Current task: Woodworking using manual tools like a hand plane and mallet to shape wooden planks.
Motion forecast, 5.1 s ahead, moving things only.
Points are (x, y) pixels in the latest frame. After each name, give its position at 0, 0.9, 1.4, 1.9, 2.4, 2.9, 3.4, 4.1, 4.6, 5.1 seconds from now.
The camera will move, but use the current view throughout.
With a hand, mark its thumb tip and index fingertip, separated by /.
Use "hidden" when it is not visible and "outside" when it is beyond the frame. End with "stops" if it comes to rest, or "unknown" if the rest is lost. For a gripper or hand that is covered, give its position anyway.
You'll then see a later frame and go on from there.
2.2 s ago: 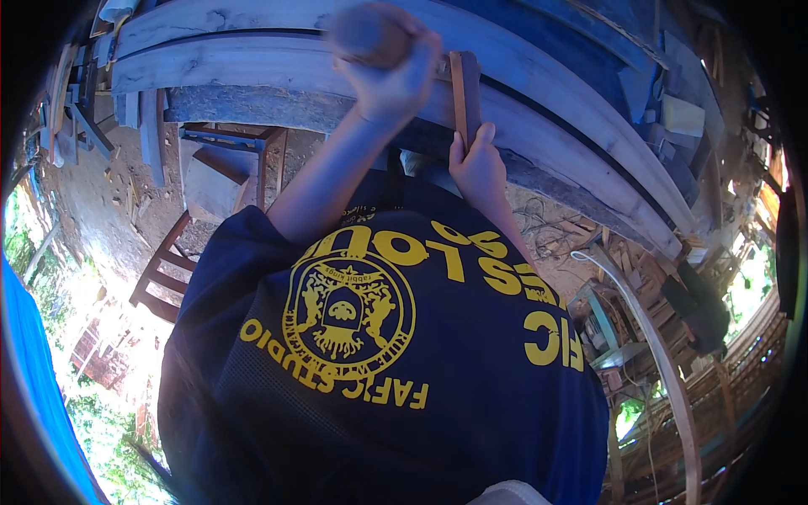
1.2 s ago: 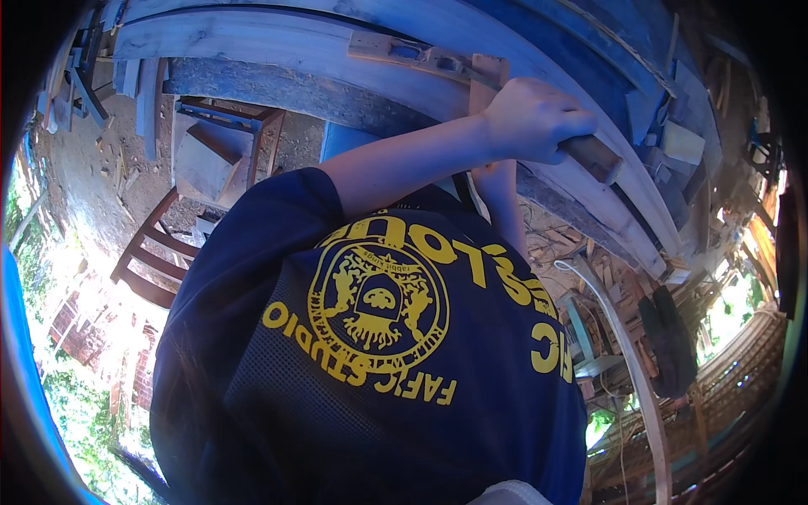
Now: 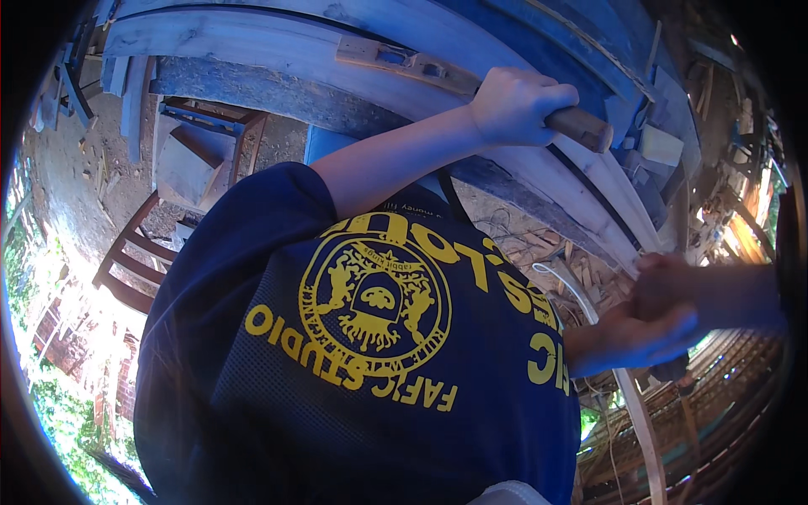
wooden-handled chisel: (543, 111) (545, 132) (521, 127) (523, 124) (430, 29) (481, 155) (472, 156) (473, 149) stops
flat reddish wooden block mallet: (707, 295) (616, 179) (593, 186) (616, 219) (587, 202) (586, 181) (532, 194) (526, 190) (530, 177) (531, 179)
left hand: (560, 117)/(565, 105) (550, 137)/(557, 123) (534, 137)/(543, 121) (530, 138)/(539, 120) (447, 7)/outside (492, 193)/(505, 161) (467, 201)/(483, 172) (470, 192)/(502, 173) (478, 186)/(495, 163) (478, 187)/(498, 164)
right hand: (698, 311)/(705, 264) (580, 215)/(620, 220) (589, 210)/(578, 208) (614, 238)/(607, 226) (588, 224)/(573, 214) (586, 199)/(573, 195) (520, 225)/(516, 217) (508, 227)/(502, 218) (513, 214)/(508, 207) (511, 215)/(507, 209)

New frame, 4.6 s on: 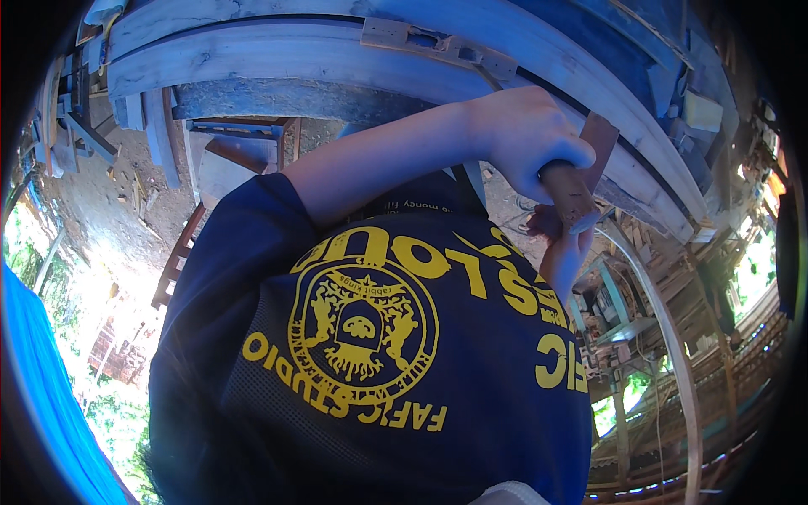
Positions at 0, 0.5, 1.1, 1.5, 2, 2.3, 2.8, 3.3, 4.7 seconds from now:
wooden-handled chisel: (540, 150) (538, 151) (543, 148) (541, 142) (542, 114) (542, 118) (516, 140) (534, 149) (524, 127)
flat reddish wooden block mallet: (588, 167) (589, 168) (660, 267) (678, 336) (699, 361) (635, 216) (647, 216) (644, 213) (695, 274)
left hand: (545, 190)/(561, 168) (544, 191)/(563, 169) (550, 191)/(570, 169) (550, 184)/(566, 160) (557, 160)/(571, 125) (559, 169)/(568, 133) (531, 191)/(544, 181) (545, 195)/(564, 177) (541, 175)/(557, 148)
right hand: (574, 206)/(569, 197) (572, 205)/(567, 199) (591, 231)/(596, 220) (659, 316)/(680, 310) (618, 230)/(614, 245) (581, 249)/(620, 245) (620, 230)/(630, 220) (622, 230)/(628, 225) (669, 295)/(679, 254)

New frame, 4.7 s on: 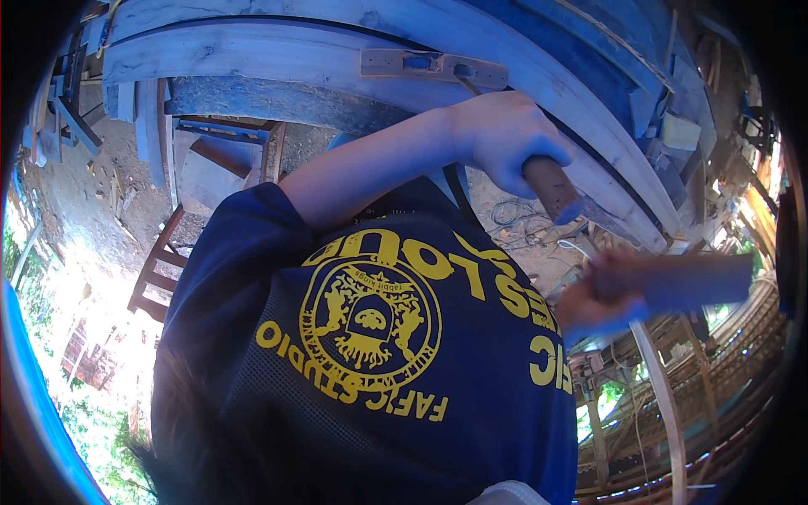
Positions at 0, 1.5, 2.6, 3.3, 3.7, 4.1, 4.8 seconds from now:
wooden-handled chisel: (520, 146) (531, 121) (520, 129) (518, 123) (521, 118) (505, 117) (504, 115)
flat reddish wooden block mallet: (673, 280) (598, 203) (599, 269) (582, 225) (609, 311) (564, 209) (595, 206)
left hand: (533, 191)/(550, 167) (539, 166)/(553, 142) (532, 179)/(537, 153) (532, 172)/(534, 149) (531, 162)/(536, 142) (517, 162)/(529, 149) (517, 147)/(536, 133)
right hand: (650, 299)/(658, 263) (555, 245)/(593, 226) (538, 250)/(548, 251) (538, 248)/(564, 243) (550, 221)/(554, 220) (528, 229)/(552, 231) (570, 219)/(576, 214)

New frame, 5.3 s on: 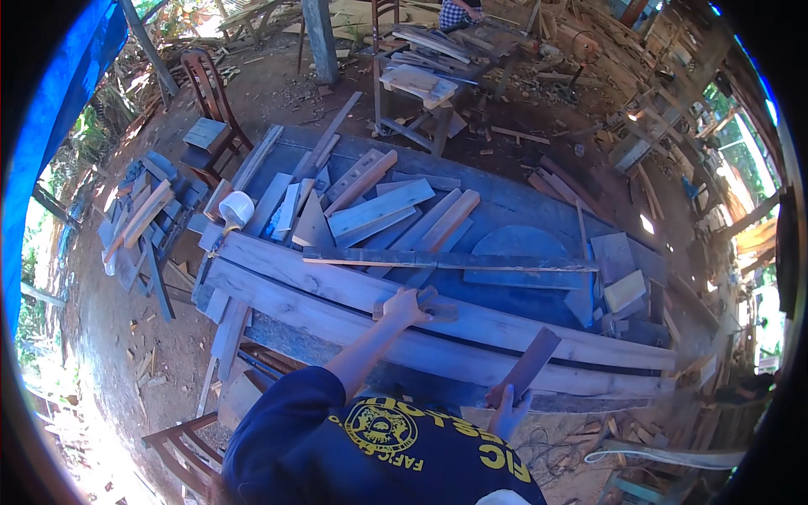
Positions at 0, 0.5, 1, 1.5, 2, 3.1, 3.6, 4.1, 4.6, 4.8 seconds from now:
wooden-handled chisel: (410, 304) (411, 305) (399, 316) (401, 321) (398, 318) (403, 314) (393, 318) (333, 337) (328, 344) (331, 348)
flat reddish wooden block mallet: (525, 366) (510, 361) (508, 360) (506, 360) (505, 361) (500, 359) (503, 364) (513, 365) (506, 366) (506, 372)
wooden hand plane body: (419, 311) (419, 311) (419, 311) (419, 311) (419, 311) (415, 308) (411, 312) (346, 335) (340, 344) (341, 349)
left hand: (432, 317)/(416, 293) (432, 314)/(421, 298) (432, 314)/(427, 298) (430, 318)/(428, 305) (424, 323)/(428, 313) (431, 317)/(430, 305) (420, 317)/(421, 304) (349, 348)/(331, 337) (344, 356)/(325, 344) (345, 361)/(326, 349)
right hand: (511, 385)/(517, 382) (499, 378)/(505, 376) (497, 377)/(503, 374) (496, 374)/(499, 375) (494, 377)/(499, 377) (490, 376)/(495, 375) (492, 379)/(498, 380) (503, 378)/(505, 379) (496, 381)/(500, 381) (497, 387)/(501, 386)

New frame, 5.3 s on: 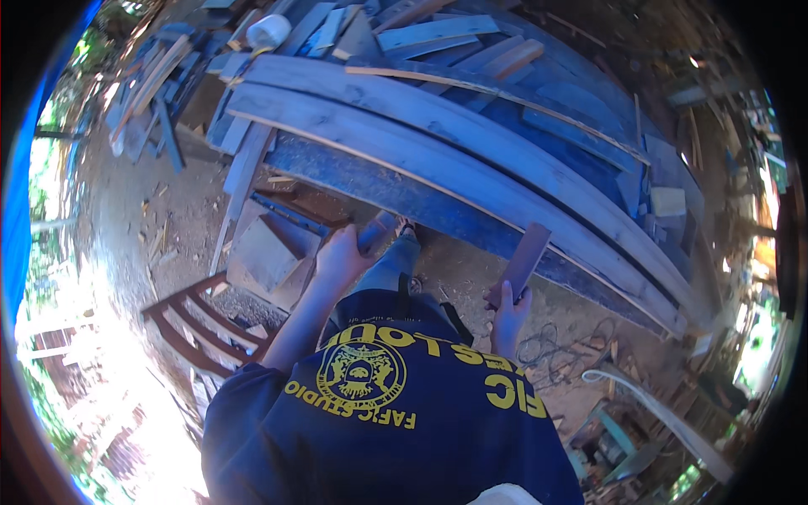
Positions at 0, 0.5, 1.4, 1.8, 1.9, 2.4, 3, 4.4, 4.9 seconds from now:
wooden-handled chisel: (357, 247) (328, 324) (204, 397) (220, 398) (225, 395) (227, 397) (151, 384) (131, 322) (109, 291)
flat reddish wooden block mallet: (519, 266) (488, 312) (321, 371) (365, 406) (373, 411) (388, 396) (326, 360) (167, 296) (156, 268)
wooden hand plane body: (366, 245) (335, 319) (212, 397) (229, 401) (233, 398) (233, 398) (158, 385) (133, 323) (111, 293)
left hand: (373, 256)/(354, 239) (343, 334)/(325, 320) (217, 407)/(205, 391) (232, 412)/(220, 393) (236, 410)/(224, 391) (238, 411)/(224, 393) (161, 390)/(153, 378) (134, 326)/(132, 324) (112, 296)/(110, 294)
right hand: (509, 284)/(512, 283) (480, 324)/(485, 321) (314, 384)/(327, 379) (350, 412)/(363, 407) (358, 416)/(371, 413) (371, 401)/(384, 396) (315, 362)/(328, 356) (161, 306)/(176, 303) (152, 270)/(160, 269)

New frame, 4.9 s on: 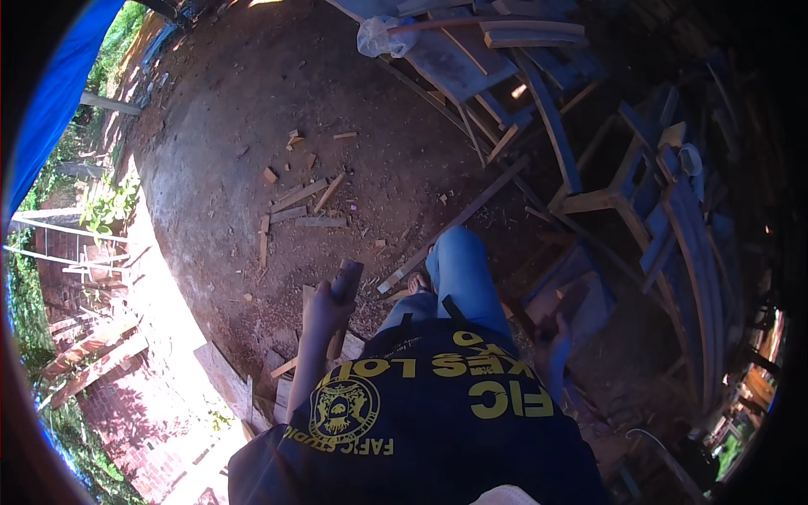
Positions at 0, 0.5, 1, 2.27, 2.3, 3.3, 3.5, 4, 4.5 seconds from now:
wooden-handled chisel: (337, 290) (365, 146) hidden outside outside outside outside outside outside
flat reddish wooden block mallet: (563, 312) (495, 127) (399, 47) outside outside outside outside outside outside
wooden hand plane body: (343, 297) (378, 146) (398, 75) outside outside outside outside outside outside
translucent white plastic bag: (385, 37) (385, 37) (385, 37) (438, 44) (444, 39) outside outside stops
long thin reddish wooden strip: (457, 21) (457, 21) (457, 21) (457, 21) (457, 21) (457, 21) (457, 21) (474, 20) (470, 17)
left hand: (352, 304)/(331, 293) (368, 160)/(361, 138) (384, 81)/(392, 67) (321, 1)/outside outside outside outside outside outside
right hand: (560, 315)/(559, 313) (501, 139)/(503, 143) (406, 37)/(407, 31) (475, 39)/(479, 47) (479, 33)/(485, 41) outside (534, 8)/(533, 10) (433, 43)/(440, 55) (435, 41)/(440, 49)

